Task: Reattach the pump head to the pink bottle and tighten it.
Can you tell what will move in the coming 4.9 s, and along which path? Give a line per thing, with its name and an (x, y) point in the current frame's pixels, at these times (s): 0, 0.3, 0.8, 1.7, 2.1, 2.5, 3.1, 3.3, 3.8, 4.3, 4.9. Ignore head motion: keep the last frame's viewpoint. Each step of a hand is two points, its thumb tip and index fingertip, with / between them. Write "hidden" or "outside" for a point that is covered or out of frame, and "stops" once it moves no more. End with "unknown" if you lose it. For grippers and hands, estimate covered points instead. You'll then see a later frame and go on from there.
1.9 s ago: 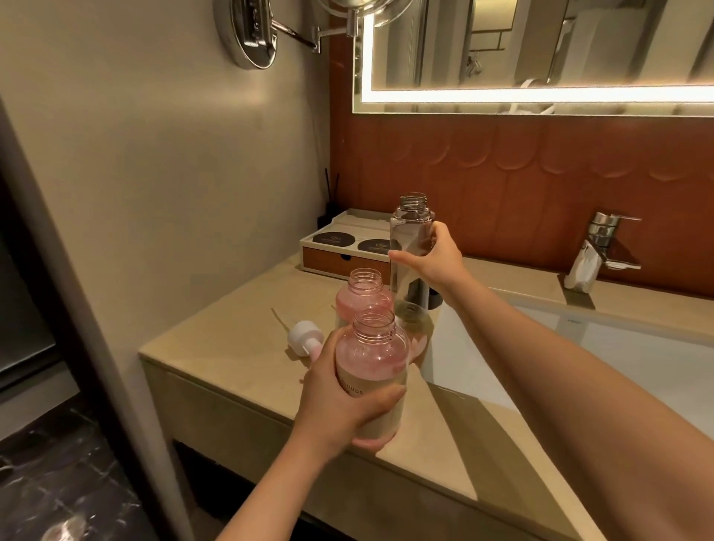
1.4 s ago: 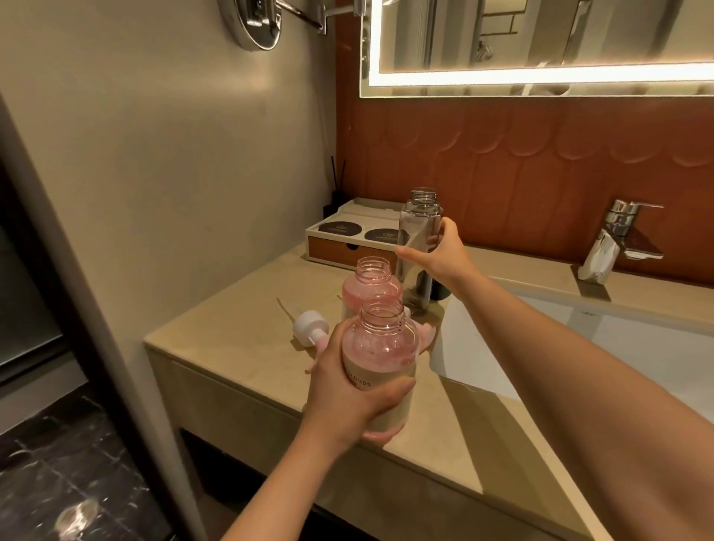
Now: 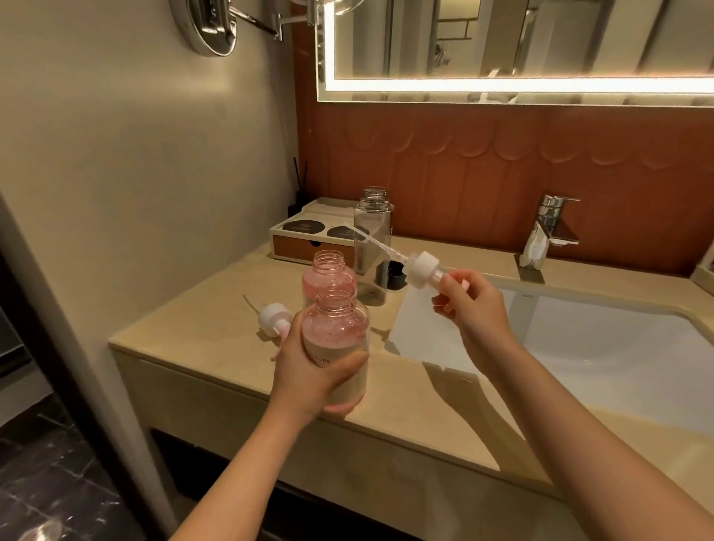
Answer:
pink bottle with cream label: (337, 354) (343, 357) (347, 358) (362, 359) stops
pink and white pump head: (424, 270) (477, 263) (470, 260) (380, 272) (368, 277) (369, 279) (370, 285) (368, 293) stops
left hand: (369, 358)/(334, 308) (383, 360)/(340, 310) (388, 361)/(345, 311) (388, 361)/(353, 311) (406, 352)/(359, 312) (406, 353)/(357, 310) (404, 350)/(363, 305) (389, 362)/(352, 308) (392, 359)/(367, 316) (396, 360)/(355, 309) (393, 358)/(351, 305)
right hand: (443, 277)/(437, 275) (494, 263)/(485, 269) (475, 238)/(466, 244) (362, 235)/(348, 204) (348, 239)/(334, 209) (347, 242)/(334, 212) (334, 292)/(345, 228) (365, 313)/(341, 270) (322, 304)/(356, 264) (345, 301)/(337, 262) (357, 291)/(341, 261)

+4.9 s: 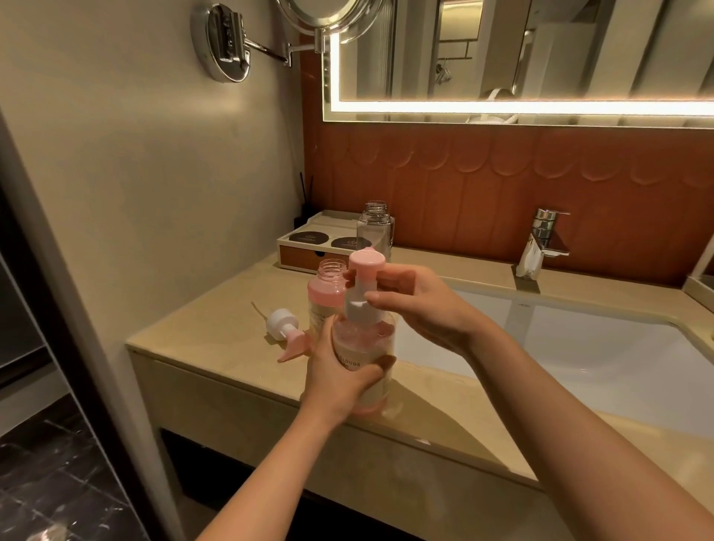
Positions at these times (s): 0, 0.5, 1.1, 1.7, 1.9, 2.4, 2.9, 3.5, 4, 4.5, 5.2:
pink bottle with cream label: (365, 359) (362, 360) (362, 359) (363, 359) (363, 359) (363, 358) (363, 360) (391, 306) (370, 301) (361, 301) (361, 303)
pink bottle with cream label: (326, 301) (326, 301) (326, 301) (326, 301) (326, 301) (326, 301) (326, 301) (334, 312) (329, 312) (321, 313) (321, 318)
pink and white pump head: (365, 294) (368, 290) (367, 292) (367, 292) (367, 291) (365, 294) (367, 294) (399, 249) (368, 248) (357, 249) (357, 255)
left hand: (391, 359)/(352, 309) (399, 349)/(361, 309) (394, 361)/(363, 309) (392, 361)/(360, 311) (398, 352)/(368, 312) (394, 361)/(360, 320) (393, 351)/(357, 318) (355, 323)/(308, 280) (353, 306)/(322, 275) (335, 304)/(300, 274) (296, 340)/(277, 332)
right hand: (357, 295)/(343, 268) (327, 289)/(345, 268) (329, 304)/(350, 263) (335, 308)/(348, 274) (324, 300)/(355, 273) (345, 310)/(340, 283) (336, 305)/(349, 277) (372, 253)/(391, 252) (345, 252)/(362, 248) (339, 252)/(356, 245) (391, 296)/(385, 293)

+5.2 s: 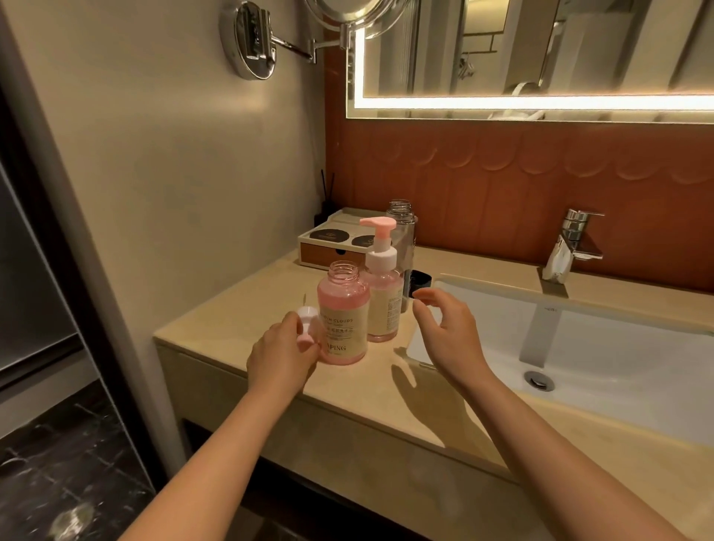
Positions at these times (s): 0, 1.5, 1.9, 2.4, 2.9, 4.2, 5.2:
pink and white pump head: (307, 322) (391, 167) (405, 170) (375, 215) (346, 249) (339, 260) (339, 263)
left hand: (317, 339)/(299, 330) (356, 276)/(319, 236) (370, 297)/(344, 269) (375, 296)/(346, 272) (360, 305)/(346, 278) stops
right hand: (415, 298)/(409, 294) (369, 178)/(378, 156) (391, 160)/(403, 160) (357, 214)/(367, 204) (334, 254)/(333, 239) (311, 265)/(336, 248) (328, 262)/(333, 251)

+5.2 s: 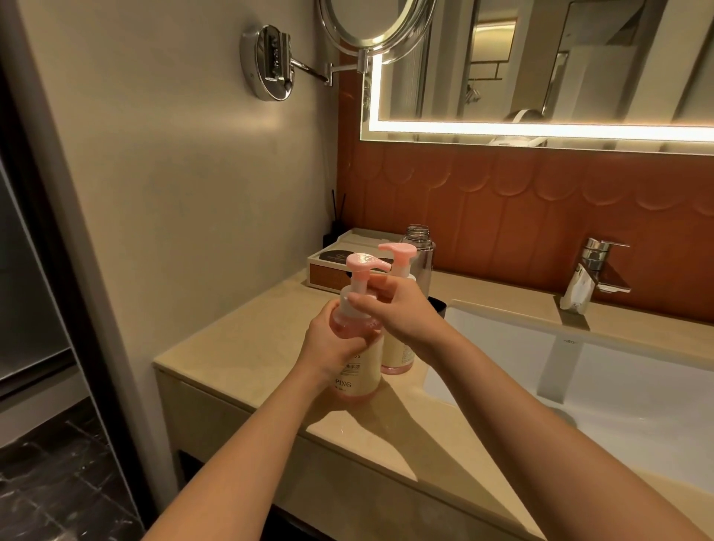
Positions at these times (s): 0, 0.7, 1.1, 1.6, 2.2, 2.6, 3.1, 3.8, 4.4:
pink bottle with cream label: (356, 356) (357, 355) (357, 356) (357, 354) (358, 354) (356, 354) (357, 357) (355, 361) (392, 346)
pink and white pump head: (357, 293) (357, 297) (358, 293) (358, 294) (357, 296) (356, 294) (355, 294) (356, 300) (378, 283)
left hand: (370, 333)/(359, 303) (376, 329)/(362, 303) (383, 324)/(366, 302) (370, 339)/(358, 308) (369, 340)/(360, 303) (374, 336)/(360, 304) (360, 314)/(360, 306) (383, 336)/(355, 303) (429, 310)/(401, 283)
right hand: (345, 292)/(349, 278) (357, 299)/(348, 274) (328, 295)/(362, 279) (344, 301)/(349, 294) (342, 306)/(346, 294) (337, 304)/(345, 293) (333, 299)/(351, 291) (366, 301)/(370, 311) (486, 345)/(479, 349)

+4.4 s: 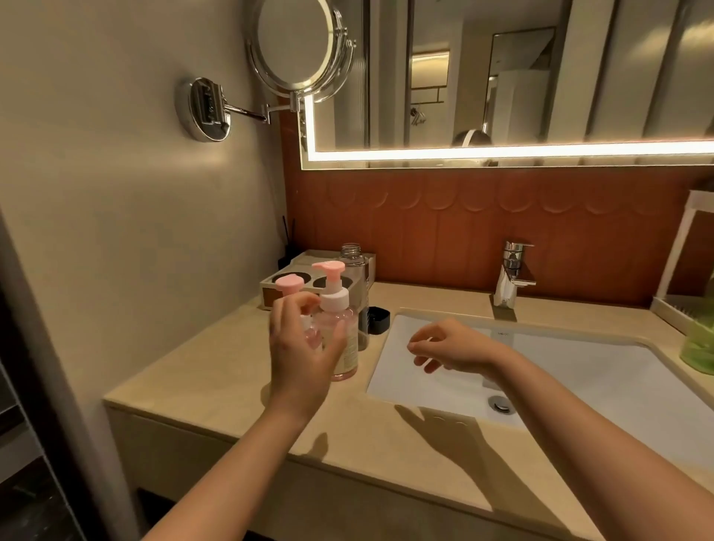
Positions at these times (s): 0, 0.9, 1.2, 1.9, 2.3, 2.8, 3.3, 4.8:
tall clear bottle: (356, 294) (356, 294) (364, 290) (362, 297) (405, 270) (435, 352) (439, 361) (437, 365)
black bottle cap: (378, 320) (378, 320) (379, 317) (391, 310) (444, 283) (487, 298) (494, 304) (424, 291)
left hand: (346, 317)/(320, 297) (376, 258)/(339, 222) (377, 260)/(343, 217) (372, 270)/(344, 231) (411, 250)/(383, 234) (449, 316)/(431, 284) (457, 333)/(432, 302) (454, 329)/(429, 300)
right hand: (408, 342)/(406, 348) (389, 323)/(401, 299) (371, 323)/(388, 297) (383, 311)/(403, 292) (444, 277)/(457, 267) (488, 287)/(482, 281) (506, 285)/(473, 291) (395, 287)/(407, 276)

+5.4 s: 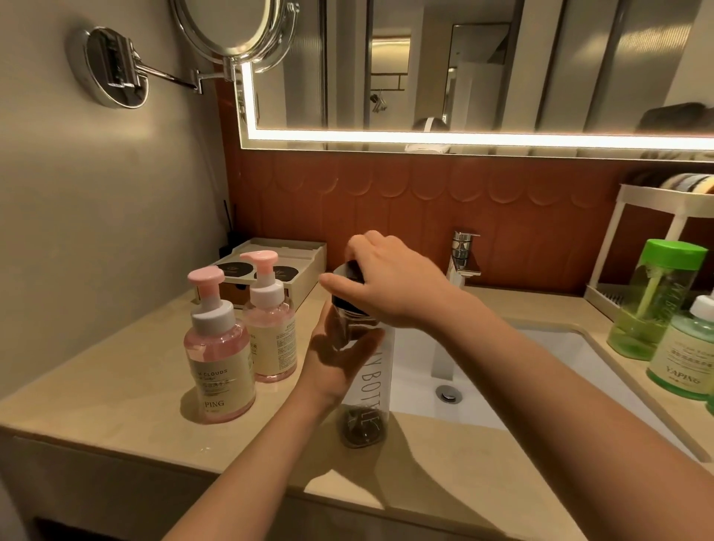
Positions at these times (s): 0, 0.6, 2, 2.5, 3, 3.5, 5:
tall clear bottle: (367, 368) (368, 368) (367, 368) (369, 371) (371, 369) (373, 371) (307, 294)
black bottle cap: (351, 286) (364, 290) (368, 294) (369, 295) (372, 294) (373, 295) (305, 236)
left hand: (382, 331)/(365, 295) (394, 327)/(369, 292) (396, 335)/(372, 292) (401, 339)/(373, 295) (401, 334)/(375, 291) (401, 337)/(376, 294) (249, 347)/(202, 316)
right hand: (314, 276)/(342, 263) (318, 286)/(359, 282) (360, 294)/(336, 268) (352, 285)/(343, 272) (354, 302)/(352, 273) (347, 298)/(359, 269) (283, 252)/(315, 232)

